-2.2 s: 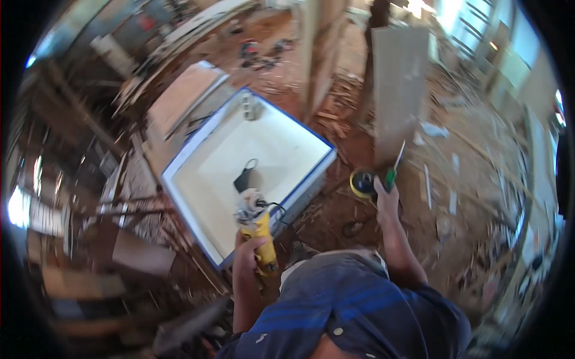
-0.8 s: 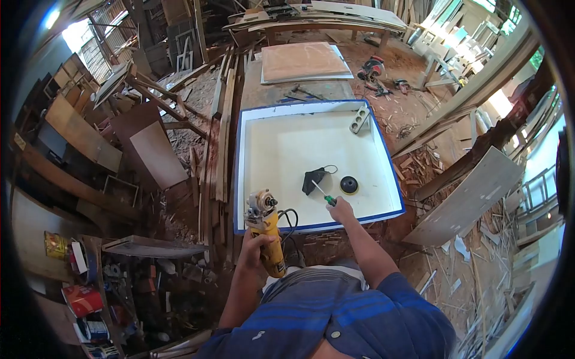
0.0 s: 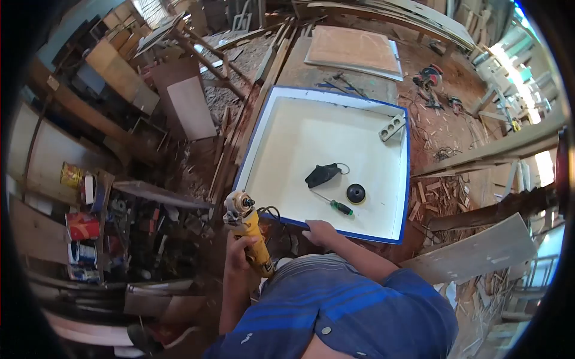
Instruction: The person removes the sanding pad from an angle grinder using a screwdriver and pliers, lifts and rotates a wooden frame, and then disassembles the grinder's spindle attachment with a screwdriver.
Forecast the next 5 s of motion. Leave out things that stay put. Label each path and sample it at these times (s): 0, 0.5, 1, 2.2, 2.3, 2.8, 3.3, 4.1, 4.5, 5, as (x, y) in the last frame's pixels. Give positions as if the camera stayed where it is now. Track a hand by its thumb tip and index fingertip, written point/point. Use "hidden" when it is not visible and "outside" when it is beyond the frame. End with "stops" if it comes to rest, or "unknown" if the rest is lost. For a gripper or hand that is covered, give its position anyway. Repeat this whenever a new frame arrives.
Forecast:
yellow angle grinder: (247, 229) (238, 241) (181, 251) (149, 265) (149, 264) (154, 257) (147, 258) (154, 228) (270, 199) (355, 204)
left hand: (254, 240)/(257, 227) (245, 249)/(245, 236) (184, 259)/(189, 248) (152, 266)/(152, 259) (153, 265)/(152, 257) (155, 255)/(156, 251) (145, 257)/(143, 255) (142, 244)/(146, 230) (238, 206)/(244, 194) (321, 175)/(315, 166)
right hand: (303, 234)/(310, 227) (364, 246)/(375, 239) (298, 236)/(308, 227) (237, 205)/(236, 199) (240, 203)/(239, 197) (168, 265)/(164, 253) (161, 271)/(156, 262) (154, 253)/(159, 236) (254, 223)/(266, 208) (337, 215)/(343, 212)

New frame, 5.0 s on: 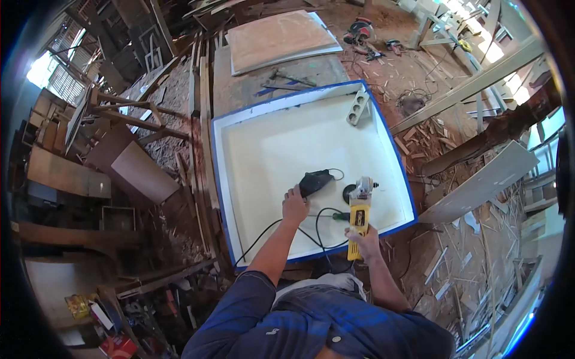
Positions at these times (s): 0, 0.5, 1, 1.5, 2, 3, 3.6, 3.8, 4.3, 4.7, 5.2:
yellow angle grinder: (360, 214) (332, 219) (328, 238) (343, 250) (304, 278) (258, 315) (247, 313) (248, 308) (247, 307) (243, 313) (236, 312)
black cloth face mask: (314, 182) (298, 196) (287, 220) (277, 220) (254, 249) (225, 296) (214, 309) (217, 306) (218, 306) (210, 301) (207, 308)
left hand: (309, 195)/(298, 189) (290, 195)/(284, 193) (291, 238)/(281, 218) (281, 230)/(275, 222) (243, 269)/(249, 258) (218, 324)/(210, 295) (211, 328)/(200, 327) (208, 325)/(197, 326) (211, 332)/(208, 329) (206, 324)/(201, 315) (197, 329)/(194, 320)
right hand: (349, 234)/(352, 226) (329, 246)/(332, 228) (322, 268)/(327, 253) (333, 279)/(339, 261) (304, 308)/(312, 285) (271, 344)/(263, 321) (262, 339)/(253, 318) (264, 336)/(254, 315) (262, 335)/(252, 313) (259, 337)/(250, 317) (256, 337)/(245, 316)

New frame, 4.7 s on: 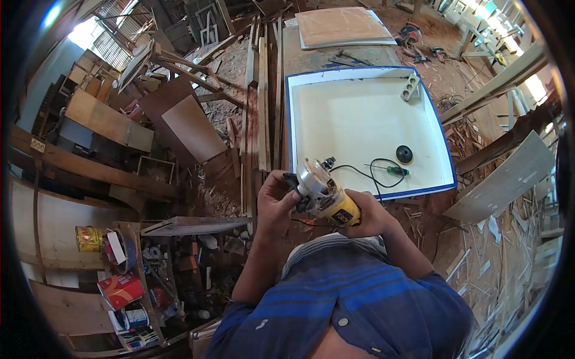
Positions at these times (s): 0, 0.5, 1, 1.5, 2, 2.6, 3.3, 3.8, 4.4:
yellow angle grinder: (330, 197) (320, 200) (310, 216) (319, 244) (344, 273) (444, 347) (482, 349) hidden hidden
black cloth face mask: (295, 187) (286, 197) (279, 211) (297, 233) (326, 260) (456, 347) (495, 339) hidden hidden
left hand: (300, 190)/(293, 184) (283, 201)/(281, 193) (269, 206)/(321, 197) (287, 222)/(333, 232) (321, 248)/(366, 262) (457, 345)/(456, 348) (499, 336)/(488, 350) unknown
right hand: (339, 232)/(336, 204) (333, 236)/(328, 206) (319, 249)/(315, 219) (313, 276)/(320, 251) (333, 306)/(351, 276) outside/(429, 346) outside/(466, 355) outside unknown

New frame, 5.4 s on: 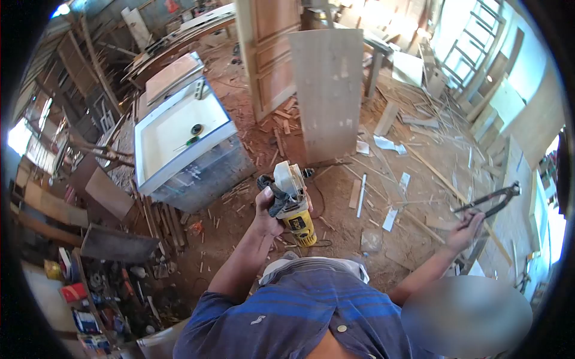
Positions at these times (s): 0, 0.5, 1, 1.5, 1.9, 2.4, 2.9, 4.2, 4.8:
yellow angle grinder: (295, 206) (206, 177) (169, 126) (141, 124) (125, 135) (127, 142) (134, 127) (140, 120) (145, 129)
black cloth face mask: (274, 195) (190, 178) (161, 133) (135, 131) (119, 142) (121, 149) (126, 131) (134, 123) (139, 132)
long metal pliers: (491, 201) (266, 123) (193, 112) (157, 111) (139, 128) (134, 133) (146, 119) (166, 109) (172, 112)
left hand: (262, 191)/(304, 185) (175, 177)/(206, 162) (155, 129)/(168, 125) (133, 127)/(144, 124) (117, 138)/(129, 134) (119, 145)/(131, 139) (120, 135)/(137, 120) (130, 120)/(147, 118) (135, 128)/(151, 127)
right hand: (481, 215)/(474, 214) (274, 161)/(277, 158) (207, 119)/(198, 122) (163, 118)/(160, 120) (141, 137)/(142, 136) (131, 142)/(139, 132) (150, 131)/(145, 113) (170, 110)/(165, 116) (170, 118)/(173, 123)

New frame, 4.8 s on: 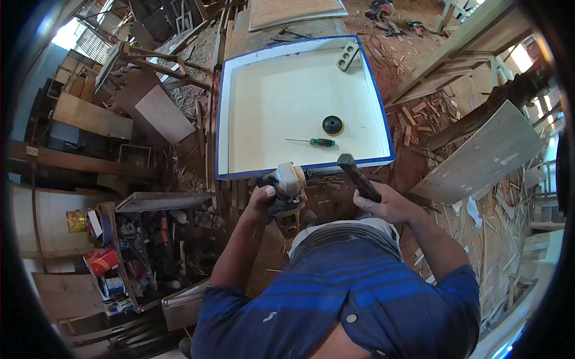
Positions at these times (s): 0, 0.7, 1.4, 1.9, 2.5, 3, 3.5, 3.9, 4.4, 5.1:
yellow angle grinder: (289, 193) (290, 200) (292, 205) (301, 215) (304, 220) (306, 231) (310, 250) (308, 252) (313, 222) (280, 197)
black cloth face mask: (272, 194) (270, 204) (273, 207) (280, 220) (284, 222) (287, 231) (293, 251) (291, 253) (296, 222) (262, 192)
long metal pliers: (359, 180) (353, 192) (346, 176) (352, 200) (351, 212) (353, 236) (345, 252) (347, 257) (350, 232) (334, 177)
left hand: (269, 191)/(298, 178) (262, 208)/(300, 182) (270, 210)/(303, 187) (284, 223)/(310, 186) (291, 231)/(313, 187) (293, 242)/(319, 201) (296, 261)/(324, 220) (295, 264)/(323, 217) (303, 228)/(321, 208) (262, 191)/(285, 174)
right hand: (357, 202)/(351, 198) (374, 213)/(344, 193) (372, 169)/(367, 149) (365, 222)/(341, 200) (370, 237)/(346, 215) (372, 260)/(343, 241) (366, 268)/(345, 242) (364, 270)/(345, 243) (358, 252)/(354, 218) (351, 200)/(336, 163)

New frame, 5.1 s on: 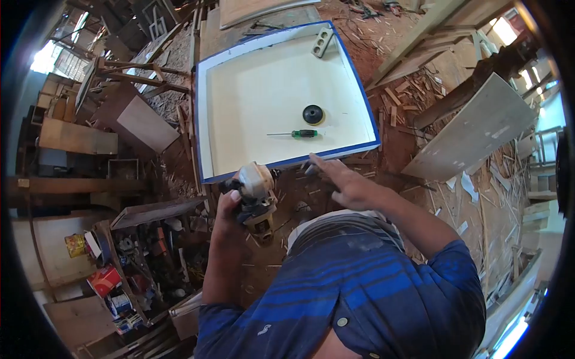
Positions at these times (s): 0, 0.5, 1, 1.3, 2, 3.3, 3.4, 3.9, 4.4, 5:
yellow angle grinder: (257, 197) (228, 216) (228, 206) (224, 207) (206, 210) (195, 159) (203, 149) (223, 112) (224, 107) (196, 116)
black cloth face mask: (238, 195) (203, 214) (201, 203) (196, 202) (181, 203) (170, 152) (176, 141) (195, 102) (196, 93) (177, 102)
long metal pliers: (317, 168) (313, 139) (321, 135) (325, 132) (335, 126) stops
left hand: (236, 195)/(262, 172) (194, 222)/(233, 176) (194, 211)/(233, 166) (191, 211)/(230, 166) (176, 214)/(211, 172) (162, 158)/(201, 127) (169, 144)/(208, 117) (190, 104)/(228, 86) (191, 94)/(230, 80) (172, 103)/(208, 95)
right hand: (335, 191)/(316, 155) (321, 149)/(319, 144) (227, 173)/(242, 181) (236, 178)/(234, 166) (208, 191)/(205, 184) (209, 114)/(208, 111) (217, 104)/(216, 100) (261, 48)/(256, 40) (257, 58)/(250, 48) (211, 66)/(208, 63)

